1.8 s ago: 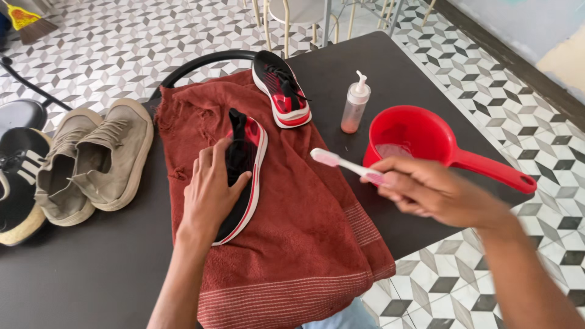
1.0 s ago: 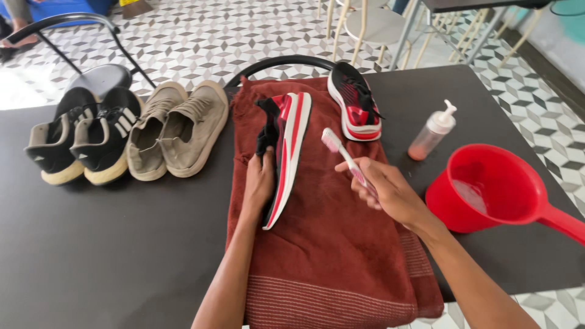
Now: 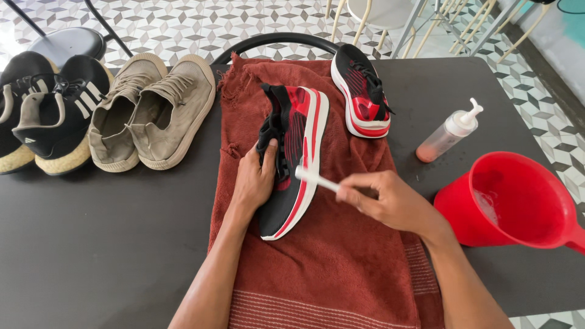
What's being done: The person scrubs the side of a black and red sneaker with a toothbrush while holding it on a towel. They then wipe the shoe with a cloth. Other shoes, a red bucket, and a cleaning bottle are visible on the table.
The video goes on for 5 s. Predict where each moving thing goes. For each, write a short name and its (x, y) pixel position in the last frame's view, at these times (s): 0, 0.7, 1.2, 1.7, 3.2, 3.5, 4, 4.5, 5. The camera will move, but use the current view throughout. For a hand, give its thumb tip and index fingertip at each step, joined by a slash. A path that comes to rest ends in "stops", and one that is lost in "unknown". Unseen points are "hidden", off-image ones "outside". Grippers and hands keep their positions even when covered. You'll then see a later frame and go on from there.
pink and white toothbrush: (344, 191) (351, 170) (351, 166) (341, 200) (333, 195) (332, 191) (339, 200) (341, 181) (338, 182)
black and red sneaker: (294, 160) (296, 161) (295, 161) (290, 158) (262, 141) (280, 150) (276, 152) (285, 156) (286, 156)
left hand: (273, 139)/(275, 159) (274, 144)/(274, 165) (274, 143)/(273, 165) (269, 141)/(270, 162) (232, 134)/(250, 152) (268, 133)/(263, 150) (257, 131)/(259, 152) (269, 133)/(268, 151) (269, 136)/(269, 155)
right hand: (345, 188)/(333, 190) (349, 179)/(341, 188) (346, 176)/(340, 185) (337, 209)/(336, 224) (327, 187)/(319, 196) (321, 181)/(316, 190) (329, 187)/(324, 206) (334, 169)/(322, 181) (333, 169)/(321, 180)

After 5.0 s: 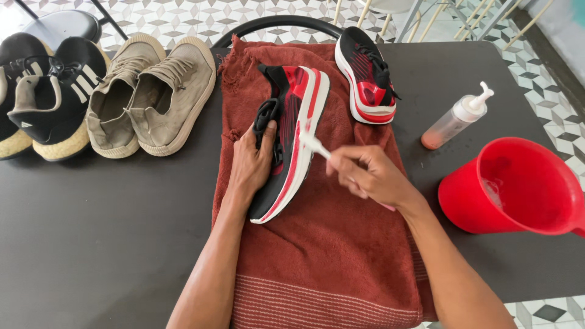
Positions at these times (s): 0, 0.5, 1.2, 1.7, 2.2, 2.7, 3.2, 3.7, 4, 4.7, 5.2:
pink and white toothbrush: (344, 167) (340, 169) (343, 172) (338, 169) (340, 161) (338, 171) (334, 164) (346, 161) (345, 186) (341, 186) (308, 230)
left hand: (273, 120)/(273, 140) (272, 119)/(270, 141) (272, 120)/(270, 141) (273, 117)/(271, 137) (271, 117)/(272, 137) (270, 118)/(271, 137) (268, 115)/(270, 132) stops
right hand: (338, 154)/(326, 165) (329, 162)/(321, 177) (329, 170)/(322, 183) (329, 169)/(320, 183) (332, 156)/(322, 166) (328, 167)/(322, 182) (330, 152)/(317, 162) (340, 151)/(329, 164) (333, 170)/(322, 181) (325, 188)/(316, 197) (301, 233)/(296, 241)

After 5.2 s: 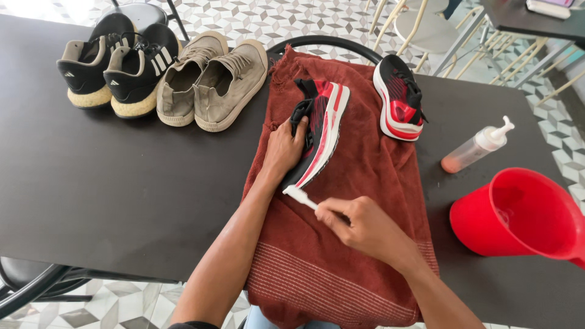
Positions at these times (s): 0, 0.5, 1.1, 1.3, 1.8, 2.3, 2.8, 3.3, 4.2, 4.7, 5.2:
pink and white toothbrush: (327, 214) (329, 217) (361, 185) (356, 197) (356, 197) (355, 201) (370, 177) (376, 168) (378, 180) (377, 176) (376, 163)
black and red sneaker: (318, 132) (319, 133) (321, 137) (323, 135) (324, 135) (323, 136) (323, 137) (328, 139) stops
left hand: (305, 116)/(304, 131) (306, 116)/(304, 130) (309, 117)/(307, 131) (309, 117)/(307, 132) (311, 116)/(308, 132) (310, 117)/(307, 132) (312, 119)/(308, 134) (316, 122)/(311, 138) (318, 125)/(312, 141) stops
right hand: (321, 215)/(314, 222) (325, 215)/(318, 228) (349, 190)/(338, 199) (343, 197)/(338, 212) (347, 192)/(342, 208) (346, 194)/(337, 208) (363, 174)/(351, 184) (371, 165)/(358, 173) (367, 170)/(360, 183) (366, 169)/(357, 179) (370, 159)/(357, 167)

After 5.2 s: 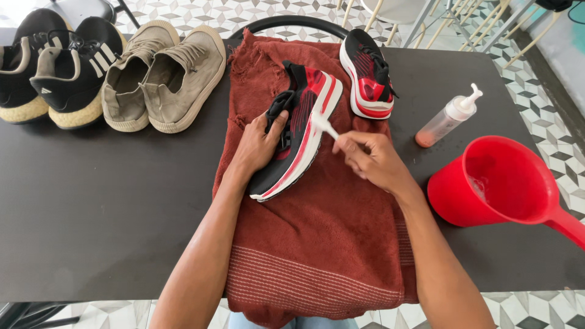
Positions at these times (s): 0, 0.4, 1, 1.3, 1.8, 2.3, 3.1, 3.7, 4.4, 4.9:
pink and white toothbrush: (347, 147) (347, 158) (347, 151) (347, 167) (348, 150) (349, 151) (346, 153) (341, 162) (315, 191) (298, 204)
right hand: (340, 143)/(329, 153) (338, 148)/(330, 162) (344, 139)/(334, 146) (337, 154)/(329, 167) (341, 148)/(327, 158) (346, 137)/(335, 147) (339, 151)/(329, 163) (335, 152)/(324, 163) (309, 186)/(304, 196) (292, 204)/(293, 218)

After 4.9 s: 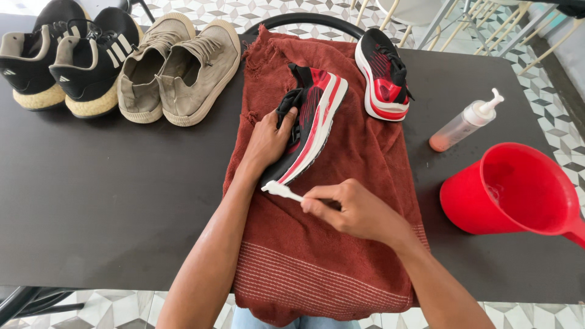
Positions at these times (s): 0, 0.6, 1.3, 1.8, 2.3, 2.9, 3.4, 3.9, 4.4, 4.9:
pink and white toothbrush: (311, 203) (313, 202) (342, 181) (345, 179) (343, 187) (348, 182) (358, 163) stops
right hand: (305, 202)/(305, 216) (307, 204)/(307, 217) (330, 185)/(325, 196) (338, 173)/(331, 189) (332, 187)/(327, 200) (337, 181)/(328, 194) (351, 158)/(339, 171) (344, 159)/(338, 174) (345, 151)/(338, 165) (346, 148)/(338, 159)

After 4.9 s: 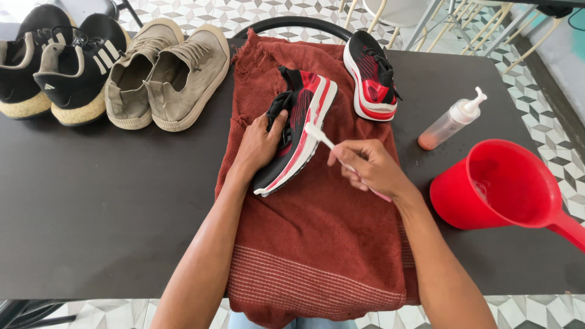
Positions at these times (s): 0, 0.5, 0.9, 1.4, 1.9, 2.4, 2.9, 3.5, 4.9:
pink and white toothbrush: (346, 161) (348, 156) (349, 150) (346, 139) (345, 149) (350, 138) (345, 145) (346, 144) (347, 154)
right hand: (336, 149)/(328, 160) (339, 143)/(330, 154) (343, 136)/(333, 145) (344, 141)/(337, 136) (344, 147)/(336, 143) (346, 142)/(338, 132) (347, 142)/(339, 131) (343, 149)/(334, 138) (344, 149)/(335, 140)

